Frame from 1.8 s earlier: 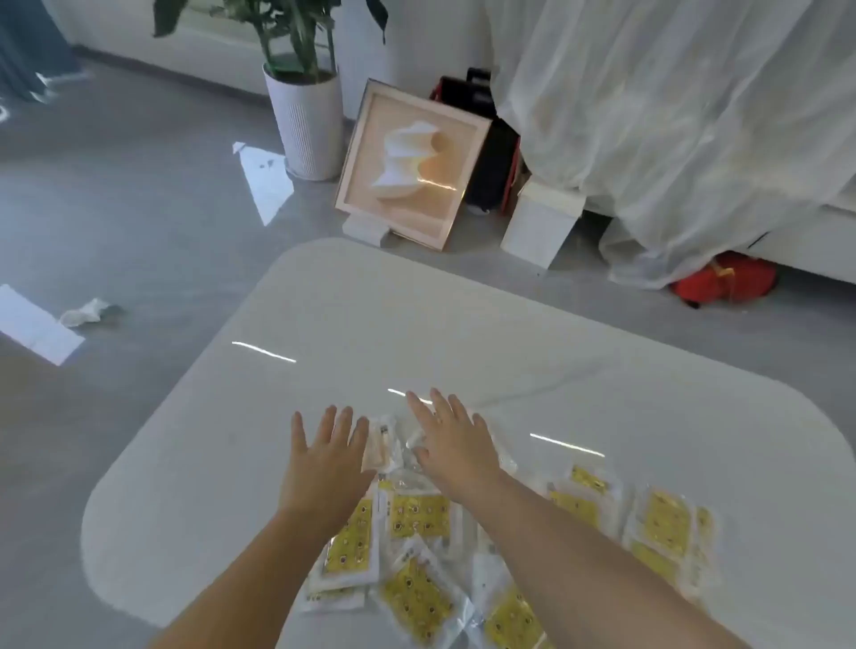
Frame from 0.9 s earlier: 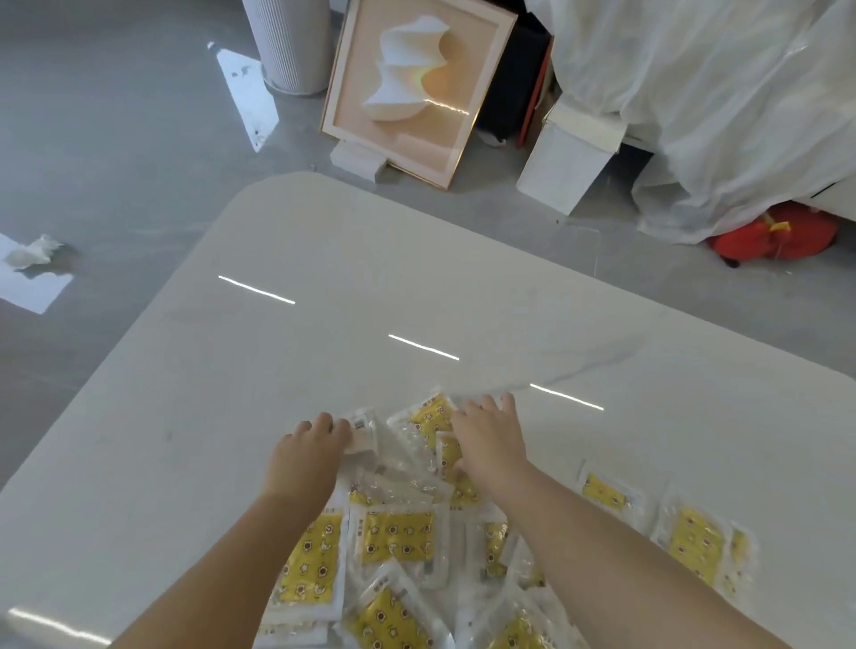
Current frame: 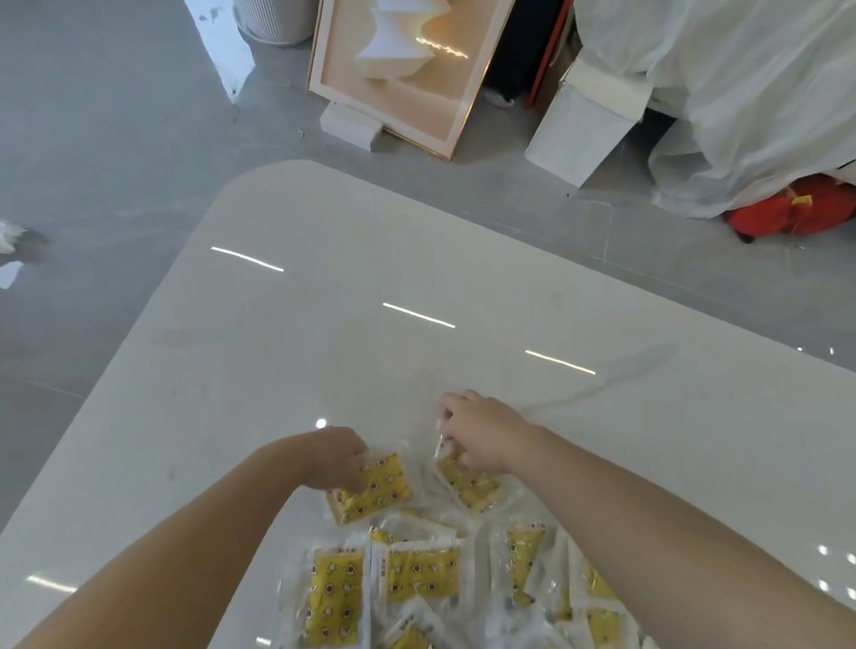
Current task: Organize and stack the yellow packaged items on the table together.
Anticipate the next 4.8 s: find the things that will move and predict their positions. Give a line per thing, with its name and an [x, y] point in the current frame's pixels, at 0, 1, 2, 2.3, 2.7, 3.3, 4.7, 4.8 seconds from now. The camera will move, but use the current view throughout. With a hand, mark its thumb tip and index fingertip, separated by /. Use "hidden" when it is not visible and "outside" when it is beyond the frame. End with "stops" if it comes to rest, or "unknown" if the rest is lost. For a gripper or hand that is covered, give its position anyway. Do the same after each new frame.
yellow packet: [372, 487] [403, 540] [366, 282] [358, 285] stops
yellow packet: [459, 455] [494, 469] [450, 277] [452, 266] stops
yellow packet: [475, 487] hidden [421, 300] [420, 304] [420, 304] [420, 304] hidden hidden
yellow packet: [423, 573] [448, 591] [397, 280] [396, 270] stops
yellow packet: [334, 597] [334, 597] [334, 597] [334, 597] [334, 597] [324, 619] [411, 297] [411, 297]
yellow packet: outside outside outside outside outside outside [439, 329] [439, 329]
yellow packet: hidden hidden [408, 542] [408, 542] [408, 542] [407, 529] [518, 318] [518, 318]
yellow packet: hidden hidden [441, 520] [441, 520] [441, 520] [433, 515] [483, 339] [483, 339]
left hand: [361, 485]/[346, 477] [402, 611]/[433, 599] [361, 317]/[333, 305] [362, 449]/[354, 439] [341, 608]/[323, 545] [317, 619]/[306, 577] [414, 422]/[394, 436] [412, 480]/[390, 473]
right hand: [460, 453]/[457, 449] [489, 450]/[494, 439] [462, 315]/[459, 310] [463, 425]/[461, 429] [425, 542]/[441, 496] [445, 530]/[440, 527] [510, 394]/[508, 413] [505, 428]/[506, 447]

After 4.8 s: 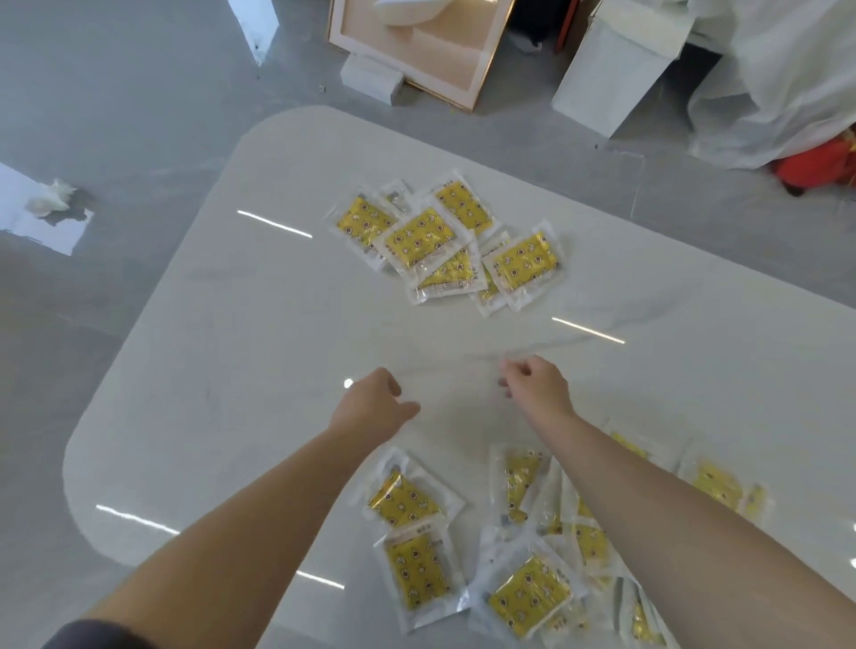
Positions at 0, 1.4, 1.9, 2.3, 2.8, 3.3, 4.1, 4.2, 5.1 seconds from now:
yellow packet: [419, 569] [417, 471] [396, 437] [431, 447] [469, 271] stops
yellow packet: [403, 499] [370, 477] [356, 478] [423, 501] [491, 318] [502, 305] stops
yellow packet: [528, 595] [494, 489] [484, 407] [505, 399] [573, 252] [584, 285] stops
yellow packet: hidden hidden [512, 461] [522, 461] [537, 293] [547, 299] stops
yellow packet: [520, 482] [520, 482] [520, 482] [520, 482] [520, 482] [520, 482] [510, 484] [504, 482] [497, 495]
yellow packet: hidden hidden hidden hidden [623, 496] [623, 496] [632, 513] [633, 514] [628, 506]
left hand: [416, 401]/[396, 395] [410, 460]/[400, 450] [387, 424]/[371, 419] [415, 444]/[400, 451] [457, 276]/[445, 270] [508, 439]/[497, 424] [478, 452]/[486, 451] [488, 445]/[482, 453] [489, 445]/[489, 430]
right hand: [506, 359]/[505, 376] [514, 466]/[514, 472] [523, 394]/[523, 394] [538, 423]/[546, 433] [580, 290]/[575, 297] [576, 418]/[567, 408] [616, 480]/[618, 472] [618, 489]/[610, 472] [609, 471]/[605, 473]

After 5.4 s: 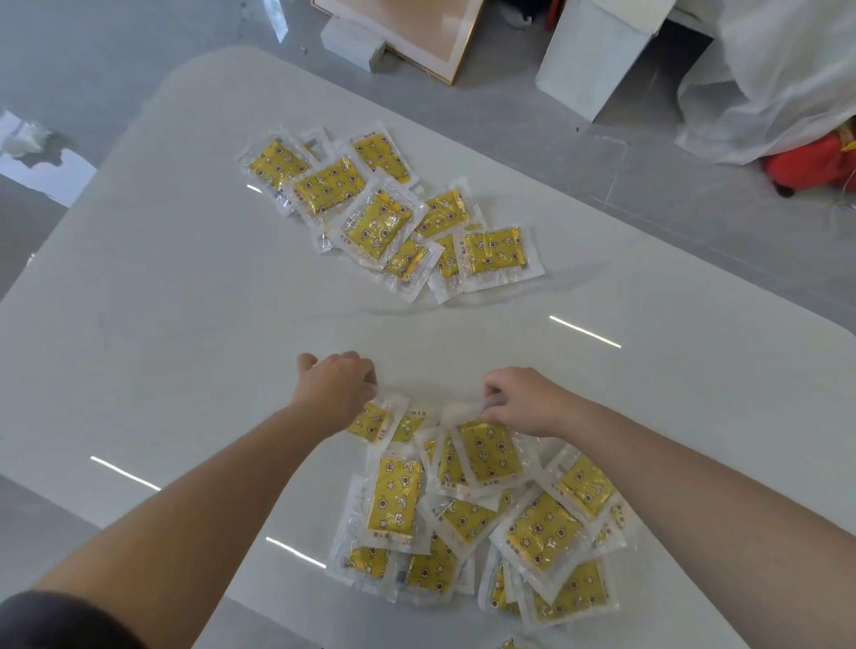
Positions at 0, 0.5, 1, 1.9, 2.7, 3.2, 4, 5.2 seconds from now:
yellow packet: [370, 420] [396, 445] [387, 339] [450, 258] stops
yellow packet: [411, 427] [411, 394] [412, 358] [471, 235] [471, 235] [471, 235] hidden hidden
yellow packet: [490, 450] [496, 446] [494, 391] [546, 291] stops
yellow packet: [452, 462] [461, 463] [465, 385] hidden hidden hidden hidden hidden
yellow packet: [395, 496] [395, 496] [395, 496] [395, 496] [397, 488] [352, 481] [486, 239] [485, 267]
yellow packet: [471, 515] [471, 515] [471, 515] [471, 515] [474, 511] [455, 489] [571, 298] [567, 284]
yellow packet: hidden hidden [449, 453] [449, 453] [446, 458] [441, 436] [545, 242] [521, 223]
left hand: [363, 375]/[368, 385] [374, 404]/[402, 393] [380, 300]/[362, 323] [425, 338]/[417, 331] [404, 483]/[379, 482] [357, 481]/[354, 467] [494, 249]/[491, 249] [501, 429]/[488, 420]
right hand: [483, 415]/[490, 411] [490, 412]/[499, 408] [506, 355]/[521, 354] [565, 332]/[582, 320] [462, 470]/[456, 434] [452, 452]/[471, 445] [605, 285]/[612, 289] [593, 483]/[573, 438]

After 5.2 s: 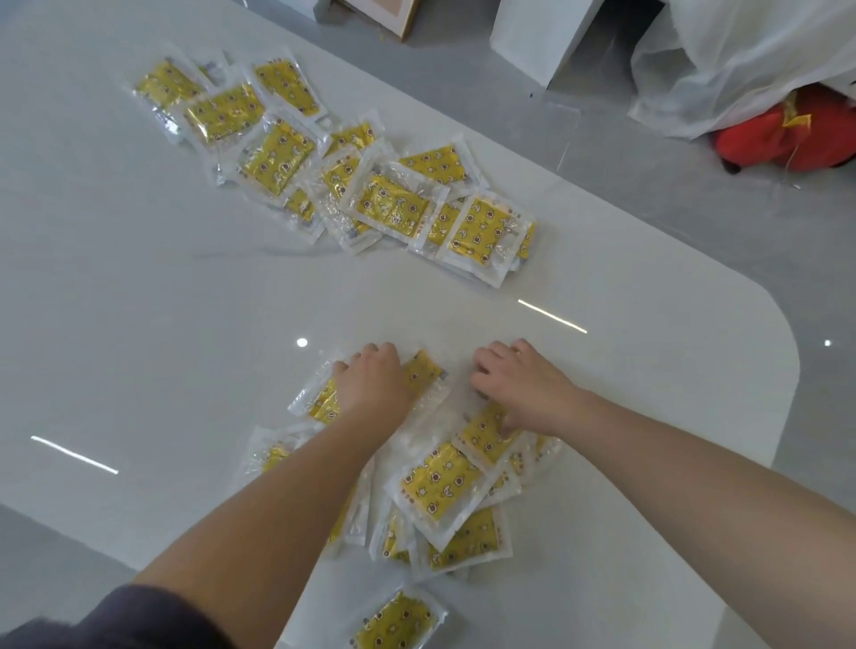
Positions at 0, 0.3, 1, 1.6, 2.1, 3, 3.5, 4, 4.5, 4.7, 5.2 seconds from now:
yellow packet: [416, 375] [374, 393] [374, 413] [326, 364] [324, 351] [367, 188] [344, 191] stops
yellow packet: [325, 399] [337, 410] [360, 433] [326, 390] [325, 378] [308, 275] [299, 221] [287, 246] stops
yellow packet: [491, 432] [502, 443] [450, 463] [423, 456] [418, 414] [500, 230] [427, 215] stops
yellow packet: hidden hidden hidden hidden hidden [459, 225] [404, 181] stops
yellow packet: [324, 502] [324, 502] [324, 502] [324, 502] [324, 502] [324, 502] [324, 502] [324, 502] [323, 497] [323, 463] [347, 298]
yellow packet: [276, 459] [276, 459] [276, 459] [276, 459] [276, 459] [276, 459] [276, 459] [276, 459] [280, 471] [275, 439] [250, 291]
left hand: [405, 376]/[392, 366] [376, 395]/[359, 390] [347, 413]/[370, 400] [313, 382]/[311, 377] [315, 373]/[311, 364] [379, 183]/[361, 174] [325, 237]/[300, 239] [300, 458]/[294, 396] [293, 454]/[289, 436] [279, 438]/[270, 419] [246, 285]/[242, 289]
right hand: [496, 431]/[480, 386] [514, 414]/[494, 404] [450, 449]/[425, 416] [438, 438]/[416, 417] [431, 410]/[419, 380] [490, 217]/[509, 217] [459, 237]/[453, 249] [391, 434]/[395, 423] [336, 469]/[342, 452] [344, 442]/[358, 433] [377, 291]/[388, 299]

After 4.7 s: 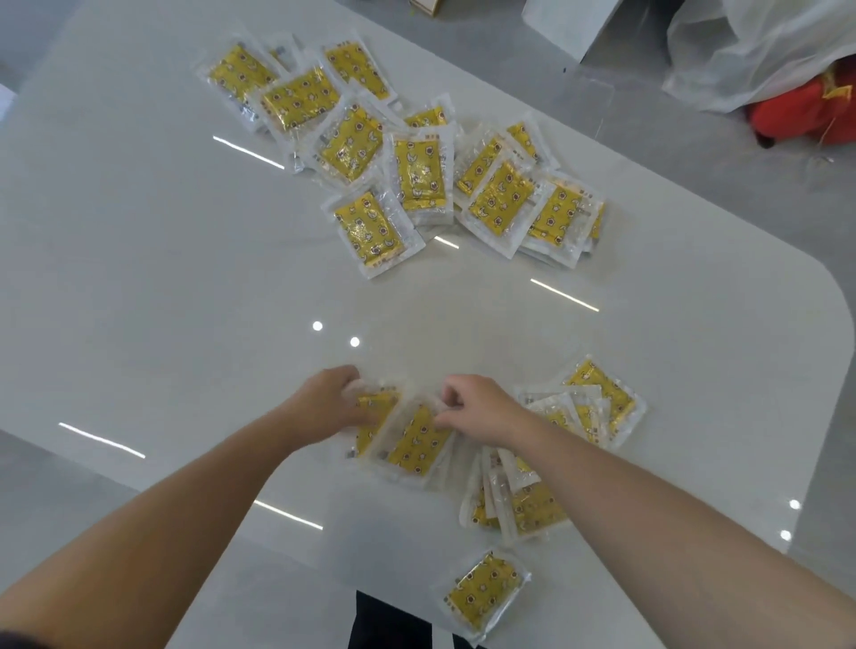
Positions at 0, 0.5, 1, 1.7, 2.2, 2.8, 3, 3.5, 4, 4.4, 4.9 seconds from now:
yellow packet: [420, 439] [435, 283] [415, 138] [424, 129] stops
yellow packet: [373, 418] [345, 277] [324, 112] stops
yellow packet: [543, 441] [543, 441] [543, 441] [543, 441] [532, 442] [507, 468] [503, 444] [520, 437] [507, 379] [500, 229] [513, 202]
yellow packet: [587, 420] hidden hidden hidden hidden [539, 411] [561, 396] [588, 413] [591, 366] [593, 213] [581, 196]
yellow packet: [538, 507] [538, 507] [538, 507] [538, 507] [538, 507] [484, 503] [483, 495] stops
left hand: [375, 417]/[364, 399] [341, 271]/[335, 275] [315, 167]/[316, 171] [415, 371]/[419, 371] [525, 505]/[475, 451] [473, 426]/[466, 447] [474, 403]/[465, 424] [499, 416]/[482, 404] [484, 348]/[482, 361] [472, 234]/[481, 238] [514, 423]/[511, 418]
right hand: [434, 419]/[450, 410] [463, 275]/[475, 282] [428, 165]/[425, 172] [494, 349]/[498, 360] [544, 479]/[519, 411] [558, 418]/[524, 388] [597, 407]/[555, 360] [588, 420]/[582, 371] [580, 344]/[577, 325] [604, 213]/[599, 214] [594, 393]/[584, 392]

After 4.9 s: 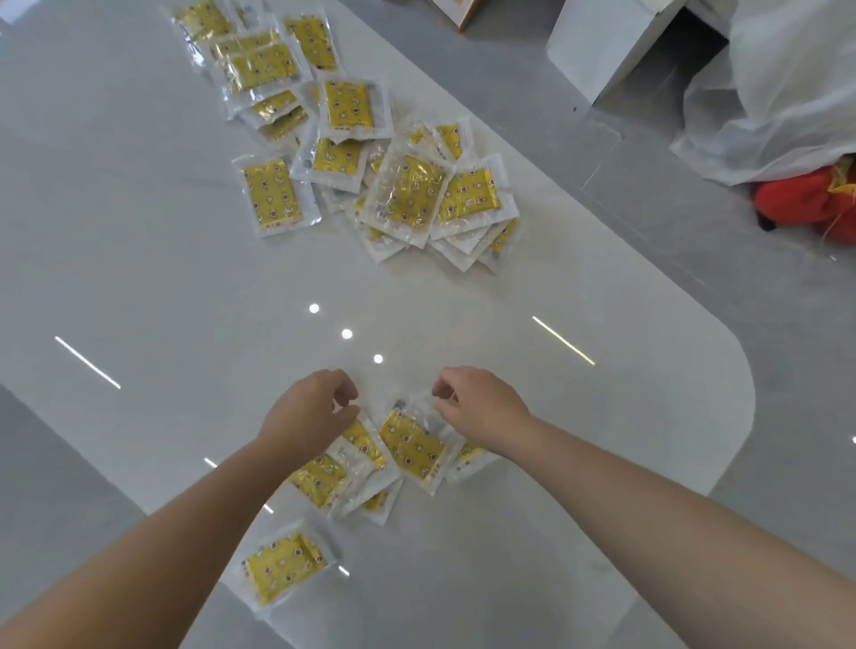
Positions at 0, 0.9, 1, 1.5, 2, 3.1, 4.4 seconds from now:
yellow packet: [320, 478] [326, 487] [327, 492] [314, 461] [351, 392] [307, 228] [307, 228]
yellow packet: [412, 443] [407, 442] [405, 447] [462, 429] [453, 418] [428, 188] [428, 188]
yellow packet: [365, 447] [365, 447] [365, 447] [365, 447] [365, 447] [365, 447] [412, 440]
left hand: [355, 405]/[355, 400] [323, 452]/[369, 420] [326, 456]/[370, 415] [318, 440]/[323, 425] [341, 375]/[321, 350] [315, 433]/[298, 408] [302, 530]/[299, 501]
right hand: [439, 396]/[436, 394] [421, 422]/[418, 418] [406, 425]/[412, 418] [481, 416]/[485, 401] [482, 394]/[484, 398] [417, 401]/[418, 390] [423, 427]/[434, 423]

